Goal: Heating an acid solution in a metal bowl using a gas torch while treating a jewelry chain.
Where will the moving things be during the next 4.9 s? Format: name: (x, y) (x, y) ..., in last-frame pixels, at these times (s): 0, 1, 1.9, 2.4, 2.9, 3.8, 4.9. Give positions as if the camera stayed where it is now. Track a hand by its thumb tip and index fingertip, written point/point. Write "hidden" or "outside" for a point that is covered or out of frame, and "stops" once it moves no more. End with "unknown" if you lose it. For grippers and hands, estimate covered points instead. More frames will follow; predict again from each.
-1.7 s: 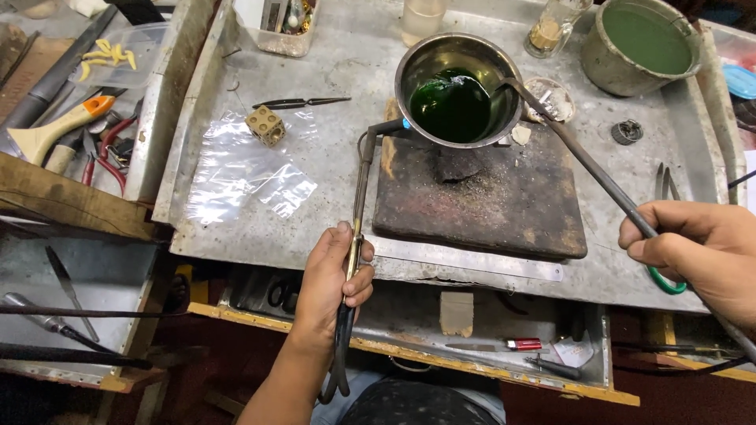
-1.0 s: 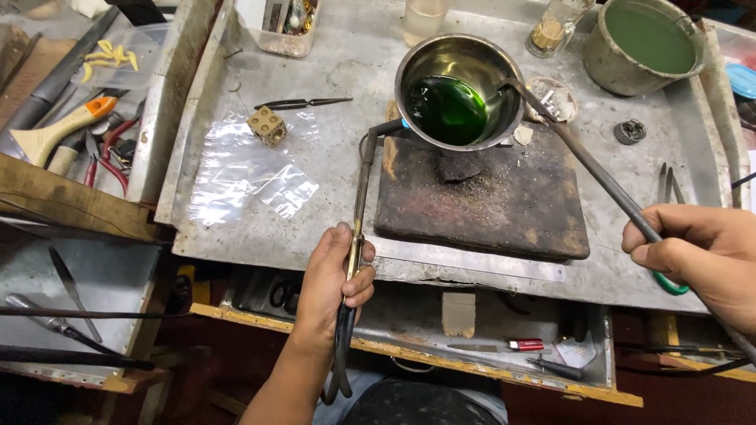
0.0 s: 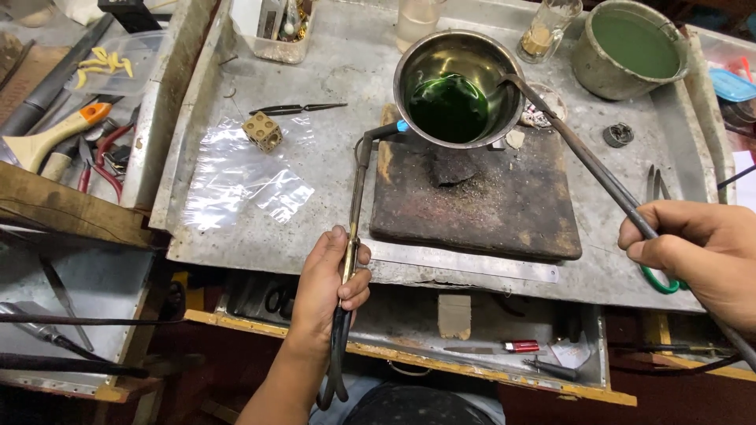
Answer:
steel bowl: (459, 90) (468, 92) (483, 89) (479, 88) (469, 90) (463, 96) (463, 92)
long metal tongs: (620, 198) (630, 193) (635, 186) (637, 189) (625, 187) (623, 199) (611, 188)
right hand: (638, 249)/(630, 254) (653, 251)/(650, 258) (669, 250)/(663, 254) (664, 248)/(659, 256) (653, 245)/(648, 252) (644, 253)/(638, 255) (630, 241)/(626, 249)

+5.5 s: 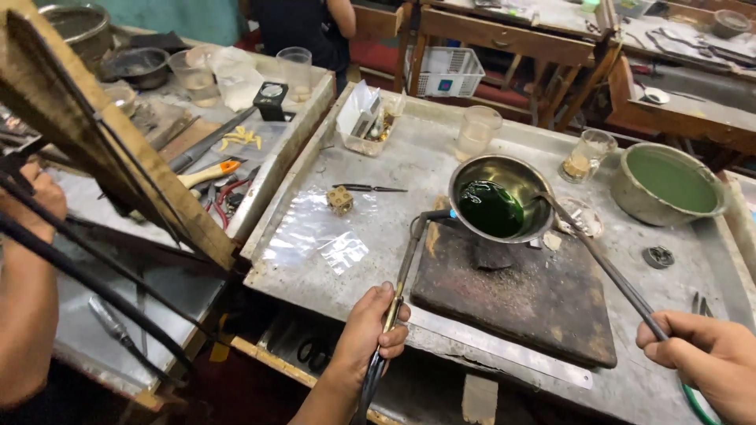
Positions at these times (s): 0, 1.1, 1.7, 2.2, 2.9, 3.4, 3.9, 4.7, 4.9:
long metal tongs: (632, 295) (638, 313) (634, 312) stops
right hand: (654, 348)/(644, 350) (655, 362)/(655, 377) (651, 359)/(646, 372) (651, 362)/(647, 375) (655, 364)/(647, 373) (653, 365)/(646, 373) (654, 360)/(642, 365) (651, 363)/(642, 371) (649, 363)/(642, 373)

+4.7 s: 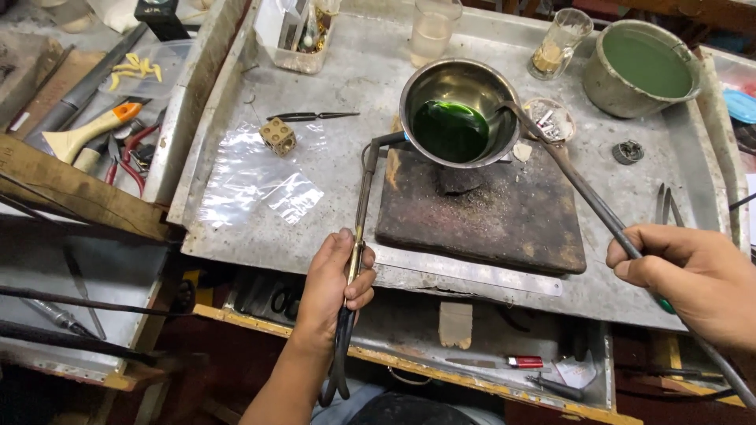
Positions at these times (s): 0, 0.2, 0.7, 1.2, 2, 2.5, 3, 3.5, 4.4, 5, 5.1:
gas torch: (358, 237) (358, 237) (357, 237) (359, 237) (360, 237) (359, 235) (360, 232) stops
long metal tongs: (610, 220) (608, 220) (607, 224) (606, 225) (604, 224) (607, 227) (594, 222) (598, 211) (602, 215) (607, 214) (609, 216)
right hand: (624, 267)/(615, 275) (623, 267)/(615, 277) (620, 272)/(616, 279) (622, 273)/(618, 283) (619, 272)/(613, 282) (621, 273)/(618, 285) (606, 270)/(602, 275) (601, 249)/(591, 260) (612, 258)/(601, 270) (616, 255)/(609, 267) (616, 258)/(614, 270)

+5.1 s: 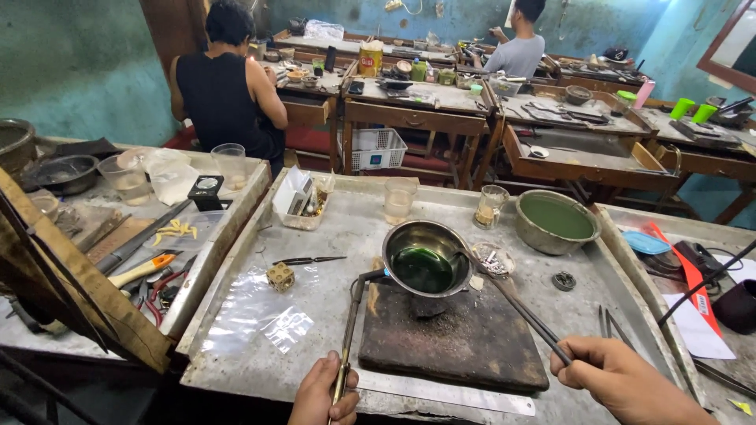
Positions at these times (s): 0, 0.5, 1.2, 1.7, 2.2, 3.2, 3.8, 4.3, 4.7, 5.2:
gas torch: (346, 358) (345, 361) (344, 365) (344, 365) (345, 366) (345, 367) (344, 368) (344, 372) (342, 376) (341, 377)
long metal tongs: (543, 332) (545, 334) (549, 337) (548, 337) (550, 338) (548, 341) (552, 348) stops
left hand: (333, 351)/(342, 368) (333, 352)/(340, 373) (335, 356)/(341, 374) (334, 357)/(340, 374) (335, 357)/(341, 374) (335, 357)/(341, 376) (335, 358)/(338, 376) (333, 364)/(338, 382) (332, 371)/(336, 387) (333, 372)/(336, 391)
right hand: (559, 370)/(561, 381) (565, 372)/(567, 384) (570, 381)/(571, 390) (570, 381)/(570, 391) (573, 383)/(570, 393) (571, 384)/(571, 397) (574, 394)/(576, 406) stops

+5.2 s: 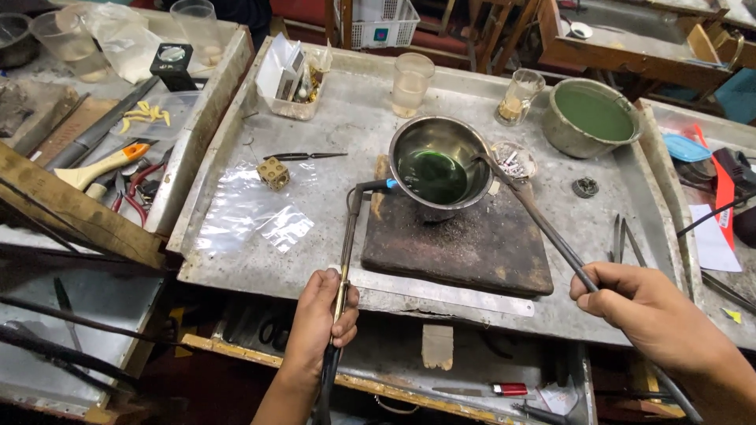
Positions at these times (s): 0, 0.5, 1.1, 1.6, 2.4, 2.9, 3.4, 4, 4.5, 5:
right hand: (585, 298)/(583, 311) (581, 295)/(581, 308) (580, 292)/(574, 304) (579, 297)/(581, 311) (576, 294)/(575, 308) (574, 295)/(571, 307) (573, 293)/(568, 305) (574, 296)/(571, 310) (572, 297)/(567, 308) (575, 294)/(575, 309)

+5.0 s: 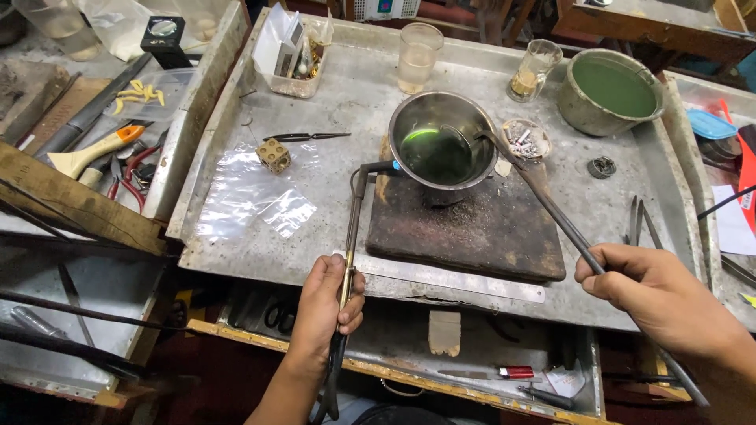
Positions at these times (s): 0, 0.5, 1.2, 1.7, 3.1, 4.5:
long metal tongs: (575, 238) (574, 237) (582, 234) (579, 234) (577, 222) (581, 233)
right hand: (590, 280)/(589, 296) (588, 280)/(587, 294) (594, 276)/(594, 290) (592, 275)/(591, 289) (594, 267)/(590, 273) (594, 277)/(590, 287)

